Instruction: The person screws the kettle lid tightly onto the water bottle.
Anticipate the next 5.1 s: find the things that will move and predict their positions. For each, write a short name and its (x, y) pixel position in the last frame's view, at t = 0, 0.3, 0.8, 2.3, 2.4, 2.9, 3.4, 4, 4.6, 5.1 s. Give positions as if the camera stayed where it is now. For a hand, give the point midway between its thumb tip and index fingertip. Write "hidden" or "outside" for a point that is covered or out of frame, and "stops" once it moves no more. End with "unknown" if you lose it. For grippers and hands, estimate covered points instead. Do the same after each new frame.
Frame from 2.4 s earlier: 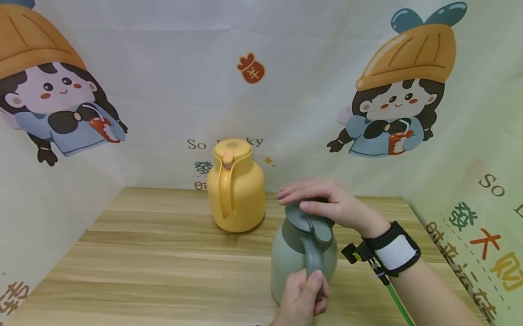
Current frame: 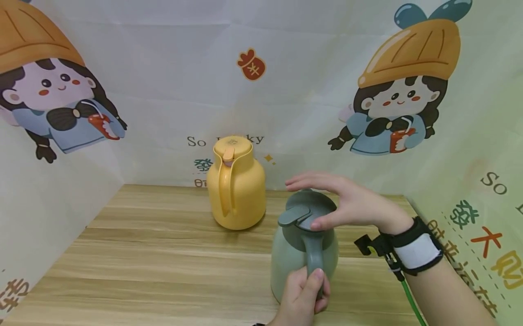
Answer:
right hand: (289, 204) (285, 210) (283, 211) (281, 197) (281, 196) (286, 194) (284, 210) (279, 205) (280, 197) (283, 195)

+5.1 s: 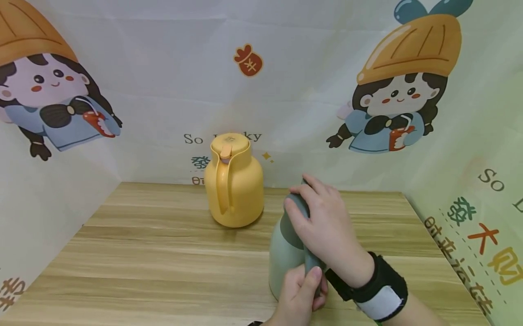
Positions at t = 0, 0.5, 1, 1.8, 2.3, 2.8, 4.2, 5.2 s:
right hand: (280, 194) (281, 192) (279, 208) (279, 201) (279, 197) (281, 195) (290, 183) (290, 199)

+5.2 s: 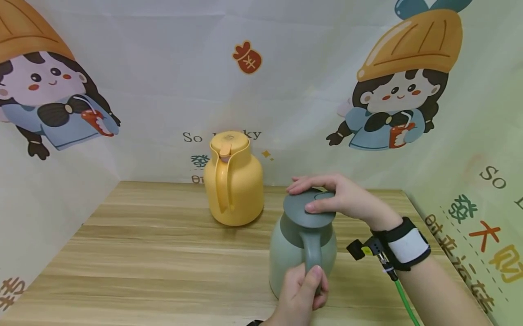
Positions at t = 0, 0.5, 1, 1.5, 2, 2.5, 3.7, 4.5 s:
right hand: (290, 197) (291, 195) (289, 196) (290, 197) (292, 200) (308, 200) (295, 210) (290, 207)

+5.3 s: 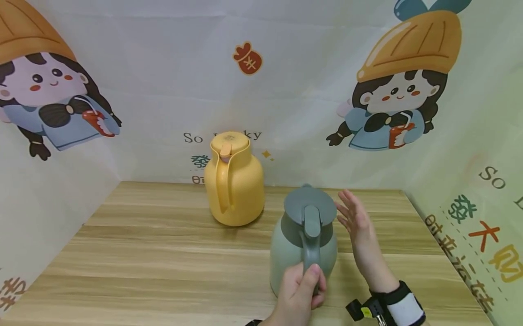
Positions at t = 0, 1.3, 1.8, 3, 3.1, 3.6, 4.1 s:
pale green kettle: (304, 248) (303, 247) (276, 237) (214, 241) (213, 241) (208, 242) hidden
gray-green kettle lid: (311, 207) (307, 206) (278, 193) (207, 194) (207, 194) (198, 197) hidden
left hand: (310, 271) (305, 268) (271, 259) (194, 252) (193, 251) (184, 250) unknown
right hand: (336, 197) (308, 243) (283, 235) (225, 234) (224, 234) (219, 234) unknown

